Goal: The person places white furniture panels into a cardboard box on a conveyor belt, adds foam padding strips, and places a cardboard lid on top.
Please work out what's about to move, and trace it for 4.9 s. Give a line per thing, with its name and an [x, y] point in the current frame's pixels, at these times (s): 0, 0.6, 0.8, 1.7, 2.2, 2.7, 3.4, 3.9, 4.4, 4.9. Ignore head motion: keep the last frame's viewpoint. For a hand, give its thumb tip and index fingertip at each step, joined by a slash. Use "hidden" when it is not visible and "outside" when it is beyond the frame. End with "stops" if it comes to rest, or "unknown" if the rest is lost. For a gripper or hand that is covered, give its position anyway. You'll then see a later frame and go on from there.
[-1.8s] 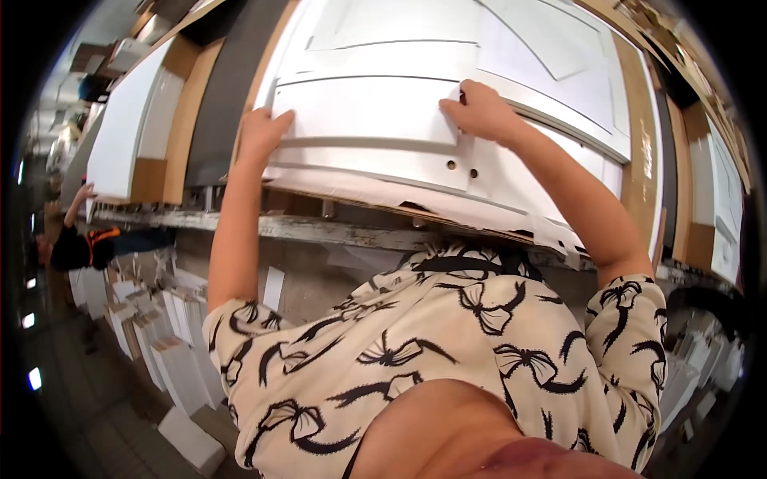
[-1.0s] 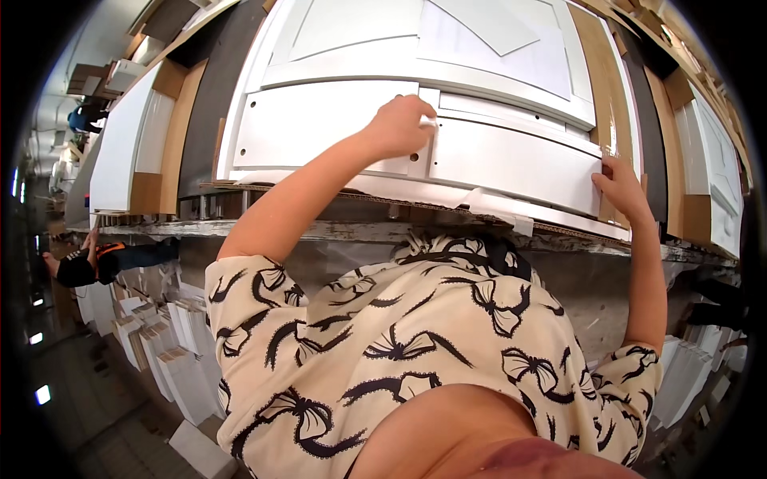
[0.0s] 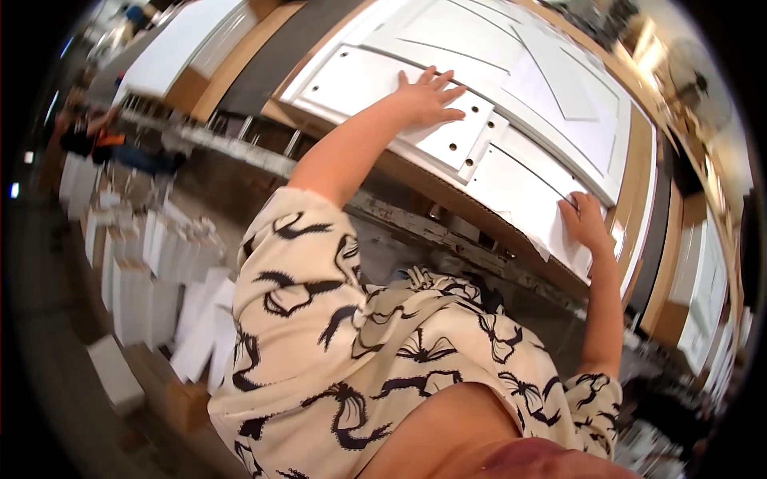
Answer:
white grooved drawer panel: [525, 198] [526, 170] [526, 170] hidden hidden hidden hidden hidden hidden hidden
short white foam strip: hidden hidden hidden hidden hidden hidden [185, 119] [146, 148] [142, 179] [144, 174]
left hand: [460, 118]/[458, 86] [315, 281]/[313, 278] [278, 284]/[278, 284] [215, 265]/[218, 265] [180, 255]/[184, 257] [136, 203]/[138, 205] [134, 175]/[136, 176] [136, 156]/[141, 157] [143, 178]/[145, 179] [144, 173]/[146, 174]
right hand: [563, 204]/[570, 197] [539, 162]/[542, 150] [500, 116]/[508, 107] [157, 115]/[149, 114] [138, 166]/[138, 166] [164, 141]/[167, 140] [182, 129]/[188, 121] [143, 150]/[147, 149] [183, 118]/[187, 116] [176, 128]/[179, 127]

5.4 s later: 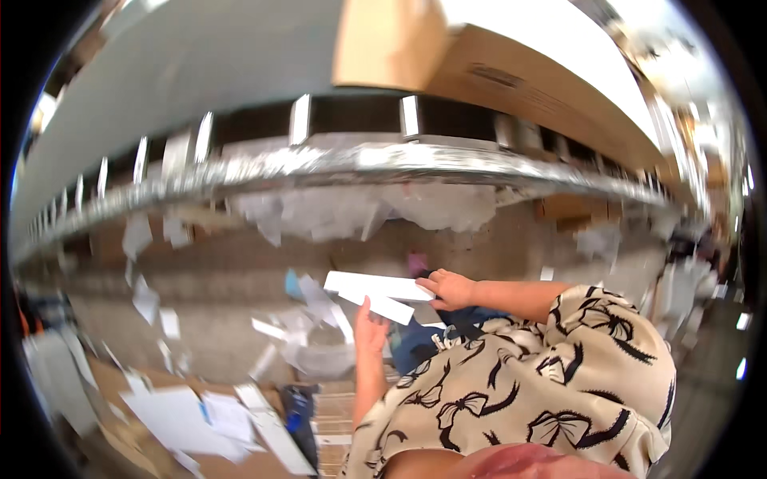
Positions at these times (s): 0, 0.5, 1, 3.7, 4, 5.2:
short white foam strip: [378, 305] [542, 244] [628, 230] [672, 173] [673, 175] hidden
long white foam strip: [379, 286] [513, 198] [612, 261] [671, 165] hidden hidden
left hand: [366, 294]/[371, 290] [544, 246]/[537, 248] [630, 230]/[627, 229] [674, 171]/[670, 169] [675, 174]/[671, 172] [678, 199]/[678, 198]
right hand: [433, 300]/[416, 277] [528, 276]/[541, 245] [600, 299]/[611, 291] [674, 169]/[672, 165] [674, 170]/[672, 168] [673, 164]/[672, 160]

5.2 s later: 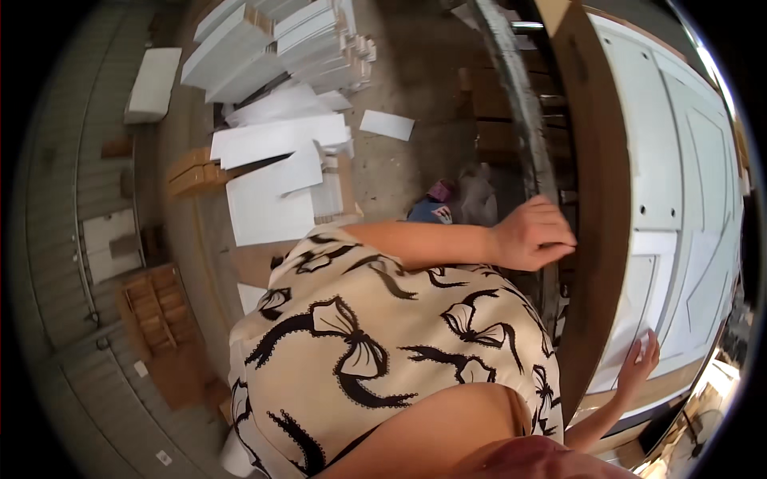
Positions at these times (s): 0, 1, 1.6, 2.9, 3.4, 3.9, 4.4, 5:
large white foam sheet: [278, 140] [278, 140] [272, 149] [338, 65] [714, 137] [694, 198] [721, 196] hidden
left hand: [566, 247]/[568, 241] [324, 169]/[326, 172] [298, 169]/[297, 173] [315, 122]/[323, 114] [612, 71]/[625, 78] [456, 120]/[457, 117] [394, 121]/[399, 122] [329, 212]/[338, 228]
right hand: [641, 343]/[651, 331] [513, 184]/[502, 166] [451, 142]/[447, 132] [382, 106]/[366, 91] [697, 315]/[714, 291] [659, 335]/[675, 304] [723, 269]/[729, 260] [430, 145]/[434, 126]

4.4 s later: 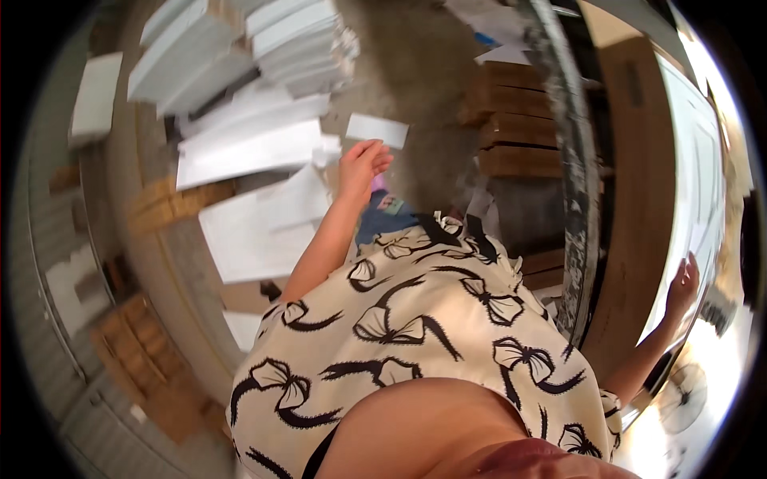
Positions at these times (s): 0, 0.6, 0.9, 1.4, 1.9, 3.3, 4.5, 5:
small thin white panel: [378, 131] [378, 131] [382, 142] [389, 151] [407, 162] [608, 430] [551, 425] [507, 475]
small thin white panel: [288, 204] [288, 204] [288, 212] [272, 215] [300, 131] [597, 397] [579, 456] [559, 473]
left hand: [377, 144]/[380, 143] [302, 232]/[312, 246] [300, 253]/[305, 259] [274, 259]/[276, 260] [305, 195]/[303, 188] [576, 408]/[579, 402] [568, 451]/[568, 448] [554, 472]/[553, 470]
right hand: [683, 260]/[689, 252] [397, 151]/[399, 131] [391, 149]/[393, 125] [402, 158]/[395, 132] [426, 148]/[412, 161] [591, 458]/[591, 451] [531, 470]/[533, 465] outside

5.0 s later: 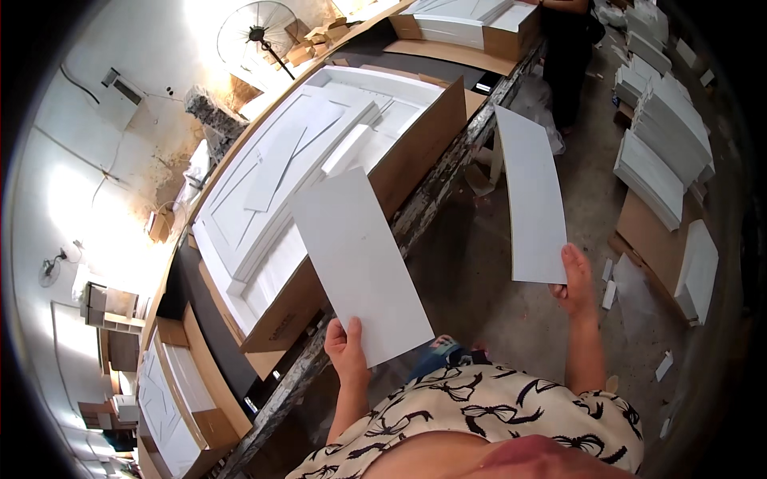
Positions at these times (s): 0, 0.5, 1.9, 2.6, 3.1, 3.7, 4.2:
small thin white panel: [533, 198] [504, 93] hidden hidden hidden hidden hidden
small thin white panel: [360, 266] [333, 195] [355, 274] [428, 401] [431, 474] outside outside
left hand: [353, 318]/[356, 320] [328, 241]/[332, 240] [375, 291]/[370, 290] [444, 399]/[439, 395] [433, 472]/[433, 470] outside outside
right hand: [565, 246]/[556, 254] [541, 128]/[535, 138] [417, 108]/[410, 114] [405, 339]/[414, 336] [398, 304]/[395, 299] [326, 404]/[325, 397] [268, 408]/[270, 405]

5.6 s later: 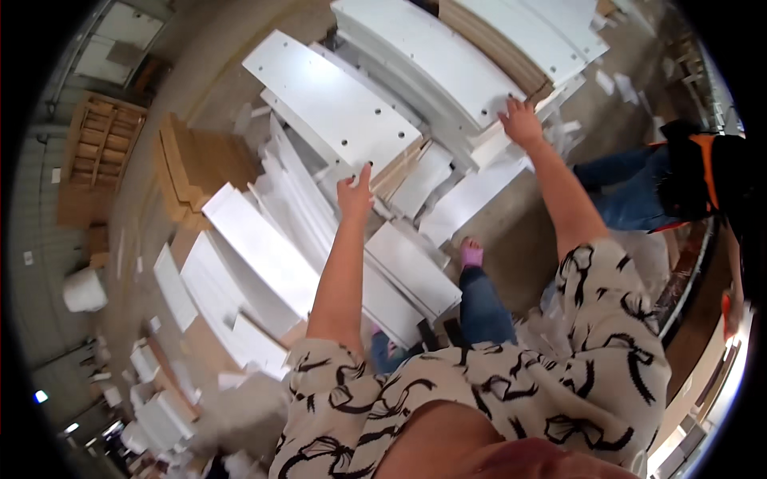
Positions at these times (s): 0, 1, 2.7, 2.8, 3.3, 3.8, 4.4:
white panel with drilled holes: [332, 105] [333, 141] [506, 68] [506, 71] [458, 152] [371, 216] [378, 226]
white panel with drilled holes: [431, 54] [420, 106] [562, 53] [564, 57] [483, 110] [406, 170] [380, 156]
left hand: [370, 168]/[354, 180] [388, 215]/[379, 211] [500, 102]/[491, 103] [498, 104]/[490, 105] [482, 158]/[478, 161] [426, 215]/[421, 206] [393, 251]/[403, 247]
right hand: [500, 113]/[508, 100] [476, 132]/[485, 147] [591, 79]/[593, 84] [594, 82]/[595, 89] [548, 118]/[552, 134] [466, 164]/[459, 161] [427, 131]/[438, 142]

